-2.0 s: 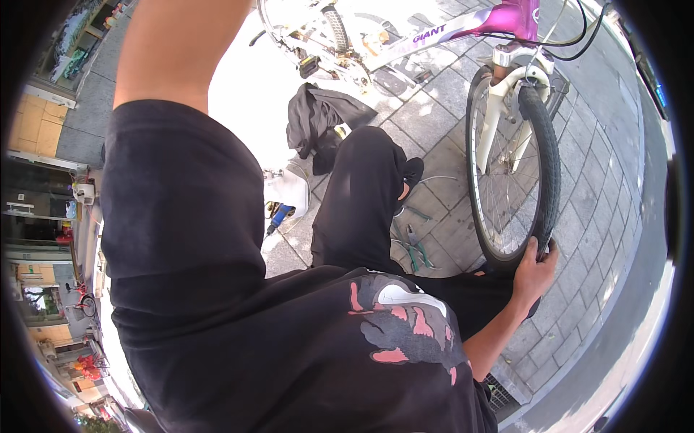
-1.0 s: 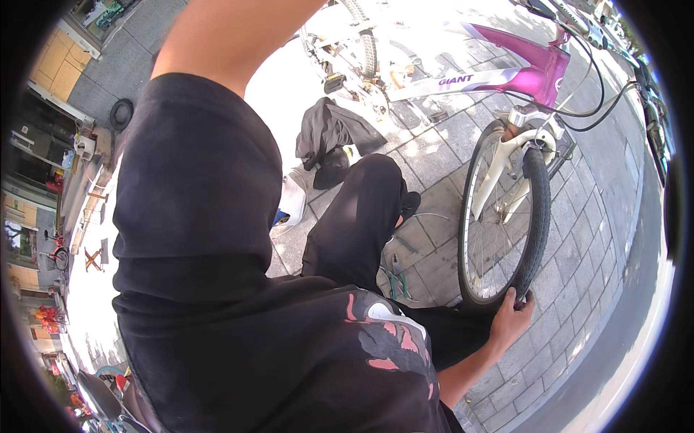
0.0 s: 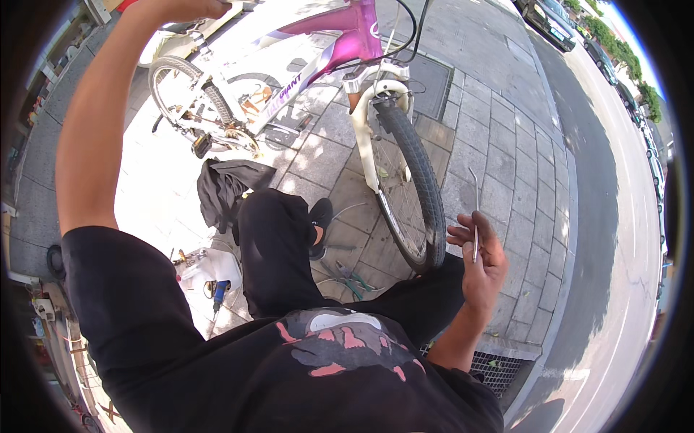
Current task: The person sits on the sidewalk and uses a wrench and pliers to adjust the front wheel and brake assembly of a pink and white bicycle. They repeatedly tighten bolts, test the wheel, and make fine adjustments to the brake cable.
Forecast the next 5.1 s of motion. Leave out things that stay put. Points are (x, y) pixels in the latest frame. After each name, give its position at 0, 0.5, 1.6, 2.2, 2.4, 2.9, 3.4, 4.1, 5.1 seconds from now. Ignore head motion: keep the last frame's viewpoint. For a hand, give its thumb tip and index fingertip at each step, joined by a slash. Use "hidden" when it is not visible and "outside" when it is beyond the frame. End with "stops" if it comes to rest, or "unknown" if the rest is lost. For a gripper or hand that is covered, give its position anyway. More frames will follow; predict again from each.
metal hex key: (476, 216) (473, 185) (428, 114) (421, 115) (422, 114) (430, 112) (435, 72) (437, 64) (441, 103)
left hand: (222, 13)/outside (228, 22)/outside (416, 91)/(420, 81) (418, 87)/(417, 84) (418, 87)/(417, 84) (419, 86)/(418, 85) (418, 84)/(418, 85) (419, 83)/(418, 81) (426, 84)/(427, 86)
right hand: (472, 238)/(473, 215) (466, 198)/(467, 183) (432, 123)/(427, 123) (425, 126)/(420, 123) (425, 126)/(420, 125) (434, 126)/(433, 115) (449, 61)/(446, 50) (432, 73)/(431, 82) (460, 101)/(461, 103)

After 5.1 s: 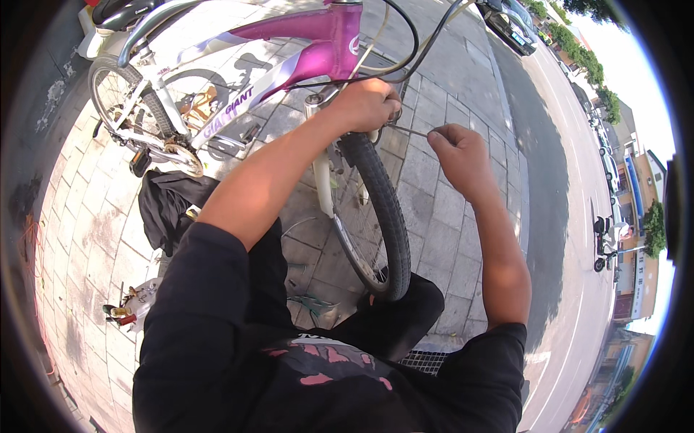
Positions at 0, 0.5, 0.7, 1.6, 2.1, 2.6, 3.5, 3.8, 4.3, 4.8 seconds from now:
metal hex key: (412, 132) (397, 127) (401, 124) (389, 127) (388, 114) (392, 95) (397, 98) (398, 97) (397, 100) (419, 127)
left hand: (395, 107)/(394, 106) (394, 103)/(389, 105) (392, 105)/(386, 103) (385, 101)/(381, 100) (385, 98)/(380, 100) (383, 120)/(379, 90) (379, 123)/(362, 102) (374, 124)/(364, 103) (375, 110)/(380, 89) (391, 113)/(390, 106)
right hand: (436, 134)/(433, 132) (436, 147)/(438, 152) (429, 142)/(428, 141) (378, 132)/(370, 127) (380, 125)/(369, 125) (383, 115)/(373, 119) (381, 116)/(372, 126) (383, 114)/(373, 125) (385, 117)/(375, 123) (442, 146)/(432, 148)

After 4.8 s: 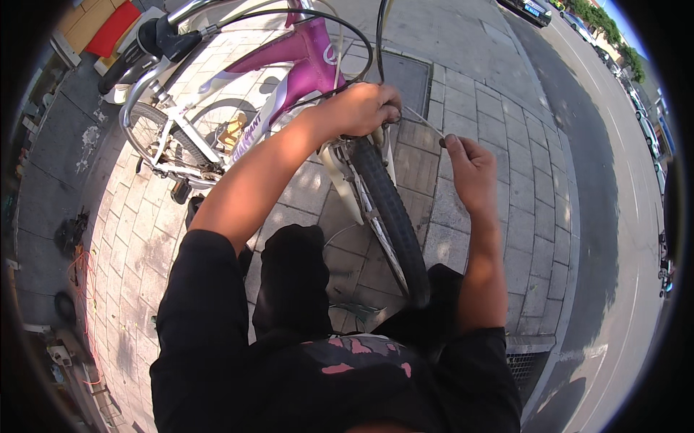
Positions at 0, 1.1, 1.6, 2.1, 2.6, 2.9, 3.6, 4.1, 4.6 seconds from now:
metal hex key: (425, 122) (406, 123) (407, 123) (401, 126) (396, 134) (389, 136) (373, 138) (370, 137) (368, 132)
left hand: (394, 113)/(395, 107) (405, 113)/(410, 109) (406, 115)/(411, 111) (403, 118)/(406, 114) (403, 124)/(402, 115) (402, 121)/(401, 113) (399, 120)/(396, 113) (399, 119)/(396, 113) (398, 120)/(391, 114)
right hand: (451, 137)/(445, 141) (432, 121)/(433, 140) (446, 136)/(446, 137) (391, 142)/(389, 140) (387, 140)/(389, 144) (386, 140)/(387, 141) (381, 143)/(382, 141) stops

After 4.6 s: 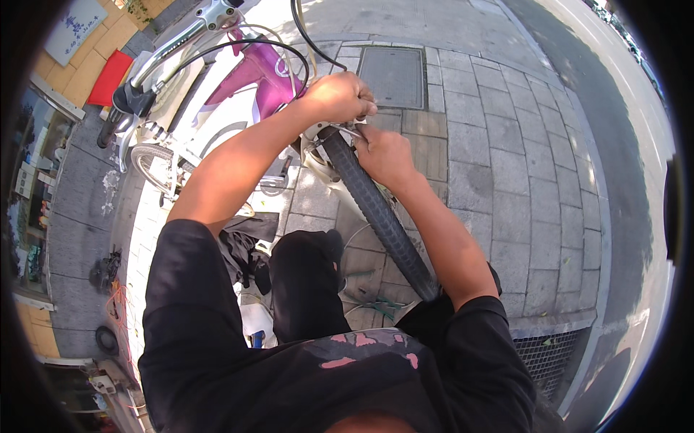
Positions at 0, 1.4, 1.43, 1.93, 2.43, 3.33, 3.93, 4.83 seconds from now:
pink and white bicycle: (268, 100) (279, 95) (281, 96) (286, 94) (289, 92) (297, 89) (300, 90) (243, 114)
metal hex key: (347, 131) (389, 116) (386, 118) (369, 118) (366, 114) (371, 112) (371, 116) (414, 176)
left hand: (373, 111)/(367, 108) (382, 104)/(373, 107) (382, 104)/(373, 106) (385, 106)/(381, 100) (387, 107)/(380, 103) (390, 103)/(385, 99) (390, 104)/(388, 96) (179, 116)/(150, 86)
right hand: (358, 138)/(361, 138) (419, 124)/(425, 124) (415, 122)/(421, 122) (404, 120)/(403, 118) (402, 114)/(401, 113) (404, 104)/(404, 96) (391, 115)/(411, 115) (390, 215)/(416, 191)

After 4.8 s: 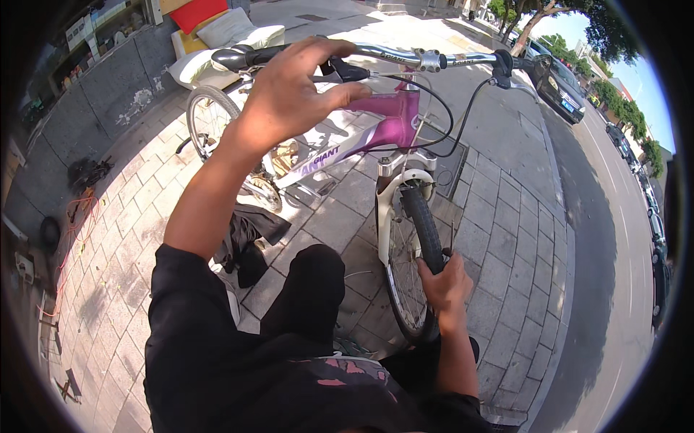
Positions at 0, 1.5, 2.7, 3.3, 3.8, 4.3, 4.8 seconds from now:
pink and white bicycle: (382, 134) (394, 138) (397, 136) (393, 140) (384, 139) (383, 133) (389, 130)
metal hex key: (452, 242) (450, 221) (455, 222) (454, 223) (460, 221) (522, 114) (517, 100)
left hand: (363, 103)/(349, 60) (292, 60)/(292, 46) (293, 53)/(293, 40) (293, 54)/(294, 41) (318, 101)/(299, 43) (275, 79)/(284, 42) (280, 75)/(284, 45)
right hand: (422, 264)/(448, 254) (429, 250)/(452, 242) (432, 251)/(454, 240) (433, 251)/(455, 240) (436, 250)/(457, 238) (529, 113)/(536, 83) (522, 84)/(523, 60)

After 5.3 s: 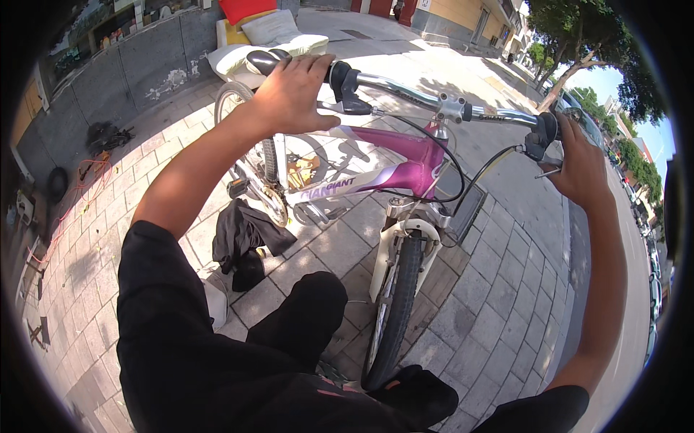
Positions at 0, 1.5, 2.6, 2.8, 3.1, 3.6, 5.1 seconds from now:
metal hex key: (549, 173) (549, 167) (551, 164) (553, 166) (552, 172) (555, 165) (520, 290)
left hand: (327, 109)/(326, 56) (319, 87)/(329, 63) (319, 86)/(329, 63) (330, 105)/(330, 52) (327, 112)/(318, 49) (318, 80)/(321, 68) (317, 80)/(326, 61)
right hand: (553, 158)/(559, 114) (557, 146)/(559, 115) (557, 145)/(559, 116) (558, 148)/(561, 116) (556, 163)/(563, 115) (557, 147)/(561, 123) (510, 276)/(507, 285)

